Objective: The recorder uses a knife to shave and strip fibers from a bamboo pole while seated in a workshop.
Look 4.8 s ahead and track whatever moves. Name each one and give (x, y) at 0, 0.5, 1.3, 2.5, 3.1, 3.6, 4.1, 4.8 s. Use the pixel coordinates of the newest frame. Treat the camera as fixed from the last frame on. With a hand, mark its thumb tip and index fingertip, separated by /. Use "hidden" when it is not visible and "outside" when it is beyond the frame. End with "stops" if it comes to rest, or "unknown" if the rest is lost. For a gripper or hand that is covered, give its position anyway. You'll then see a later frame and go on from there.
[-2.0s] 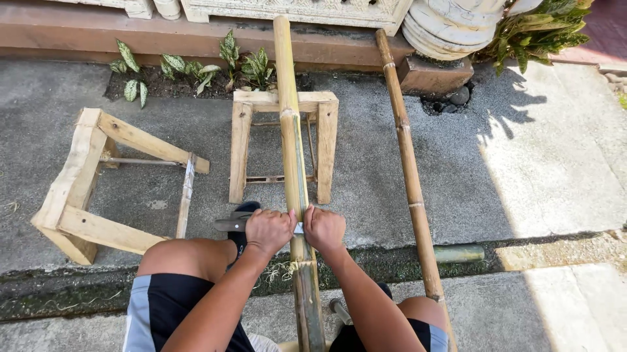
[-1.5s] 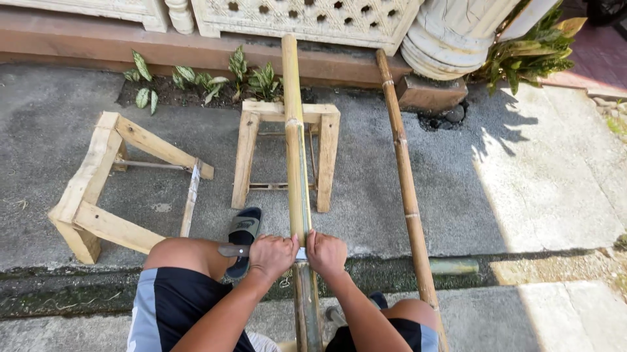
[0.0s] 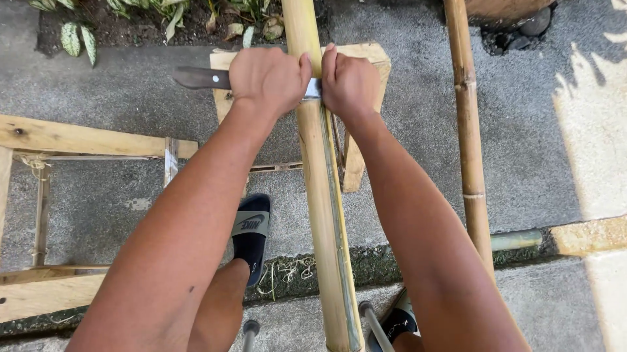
wooden-handled knife: (263, 83) (261, 88) (261, 116) (251, 187) (253, 206) (255, 244) (258, 303) (255, 333)
left hand: (307, 59)/(280, 96) (304, 60)/(284, 92) (301, 91)/(283, 124) (295, 158)/(277, 183) (295, 176)/(276, 201) (294, 215)/(275, 239) (294, 272)/(277, 294) (292, 304)/(275, 323)
right hand: (328, 47)/(331, 78) (328, 49)/(330, 77) (324, 76)/(328, 103) (320, 148)/(323, 172) (321, 165)/(323, 188) (322, 206)/(325, 226) (323, 261)/(325, 279) (318, 293)/(322, 307)

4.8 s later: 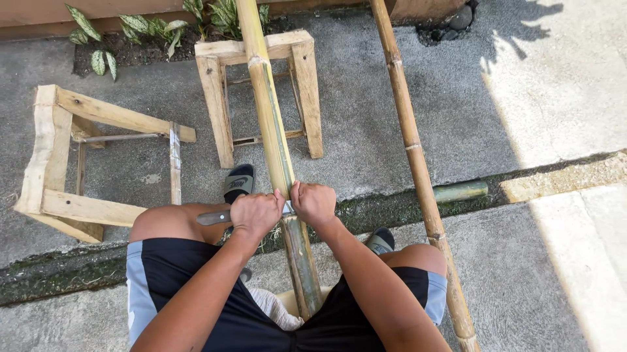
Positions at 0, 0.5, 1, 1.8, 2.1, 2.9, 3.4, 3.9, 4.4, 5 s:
wooden-handled knife: (255, 212) (257, 211) (252, 96) (250, 71) (251, 79) (256, 115) (257, 129) (256, 131) (258, 138) (262, 174)
left hand: (278, 191)/(269, 211) (280, 189)/(273, 210) (274, 75)/(265, 103) (269, 48)/(263, 74) (271, 56)/(264, 84) (279, 94)/(271, 120) (280, 109)/(270, 136) (279, 110)/(270, 138) (279, 115)/(271, 142) (283, 155)/(276, 177)
right hand: (295, 181)/(301, 198) (295, 177)/(303, 196) (286, 66)/(296, 86) (284, 42)/(293, 61) (286, 49)/(294, 68) (292, 87)/(300, 104) (294, 99)/(300, 118) (292, 101)/(300, 120) (293, 108)/(301, 127) (299, 146)/(306, 163)

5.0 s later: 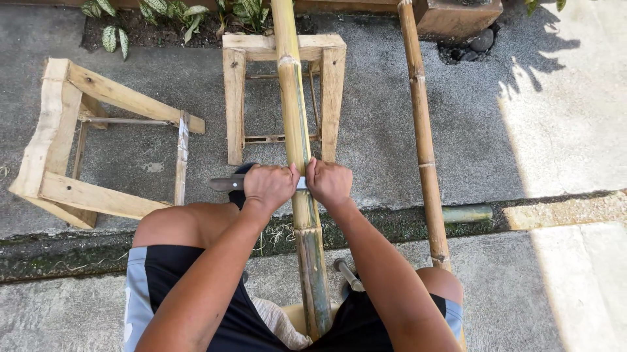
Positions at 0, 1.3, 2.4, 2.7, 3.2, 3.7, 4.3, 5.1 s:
wooden-handled knife: (268, 183) (268, 166) (267, 135) (268, 157) (269, 216) (272, 168) (271, 56) (271, 65)
left hand: (294, 166)/(283, 187) (294, 149)/(282, 172) (290, 115)/(281, 140) (291, 136)/(282, 158) (294, 198)/(284, 223) (298, 150)/(285, 174) (300, 39)/(285, 57) (300, 47)/(285, 67)
right hand: (311, 158)/(316, 176) (311, 142)/(317, 160) (309, 108)/(316, 127) (308, 129)/(315, 147) (312, 190)/(318, 207) (314, 143)/(321, 161) (317, 41)/(319, 62) (313, 46)/(316, 65)

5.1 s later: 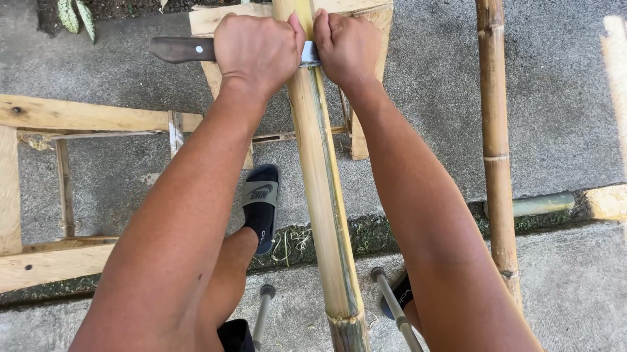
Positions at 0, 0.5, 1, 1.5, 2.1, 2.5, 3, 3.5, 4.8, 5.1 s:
wooden-handled knife: (252, 52) (250, 79) (246, 94) (255, 139) (252, 182) (252, 186) (262, 236) (268, 296) (264, 25) (262, 33)
left hand: (295, 16)/(275, 53) (292, 46)/(273, 80) (289, 62)/(268, 99) (296, 111)/(276, 142) (294, 155)/(277, 180) (292, 157)/(275, 184) (302, 209)/(284, 230) (306, 271)/(290, 287) outside/(286, 32) (311, 2)/(283, 39)
right hand: (318, 8)/(326, 38) (313, 36)/(319, 62) (312, 54)/(318, 79) (320, 100)/(325, 123) (320, 142)/(325, 163) (319, 145)/(325, 168) (326, 194)/(332, 213) (330, 256)/(336, 271) outside/(340, 25) outside/(336, 13)

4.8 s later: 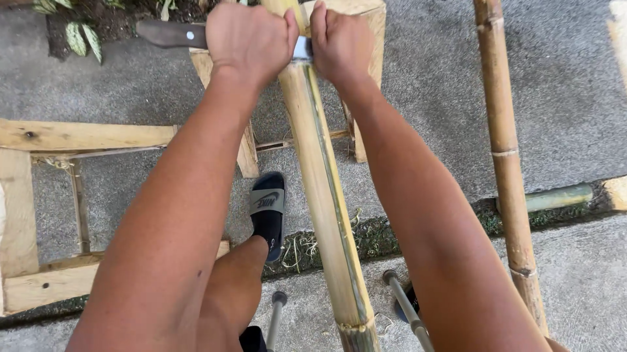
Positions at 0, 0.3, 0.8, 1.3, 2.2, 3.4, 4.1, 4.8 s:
wooden-handled knife: (245, 41) (243, 49) (242, 86) (240, 112) (266, 253) (248, 116) (247, 72) (264, 176)
left hand: (291, 12)/(267, 45) (288, 15)/(264, 53) (285, 53)/(267, 90) (283, 80)/(263, 120) (306, 226)/(288, 251) (288, 84)/(270, 127) (286, 36)/(270, 75) (303, 149)/(286, 180)
right hand: (317, 3)/(322, 34) (313, 7)/(315, 23) (306, 42)/(312, 71) (303, 67)/(311, 93) (323, 213)/(335, 228) (313, 72)/(325, 98) (306, 25)/(321, 51) (320, 144)/(331, 157)

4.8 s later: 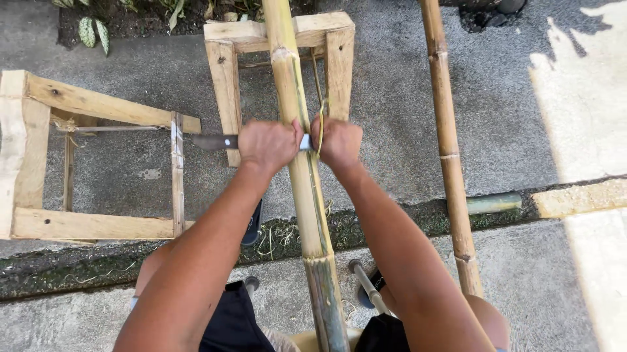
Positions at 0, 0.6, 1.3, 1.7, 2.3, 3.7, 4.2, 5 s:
wooden-handled knife: (265, 142) (262, 261) (262, 84) (266, 38) (260, 54) (259, 139) (261, 187) (268, 261)
left hand: (299, 121)/(282, 148) (293, 238)/(279, 258) (298, 65)/(281, 90) (305, 26)/(283, 41) (299, 37)/(278, 60) (296, 119)/(278, 140) (299, 167)/(281, 187) (302, 237)/(287, 255)
right hand: (312, 119)/(320, 133) (311, 228)/(318, 243) (317, 59)/(319, 91) (321, 25)/(321, 52) (313, 36)/(316, 60) (312, 113)/(315, 136) (316, 157)/(318, 178) (317, 229)/(323, 244)

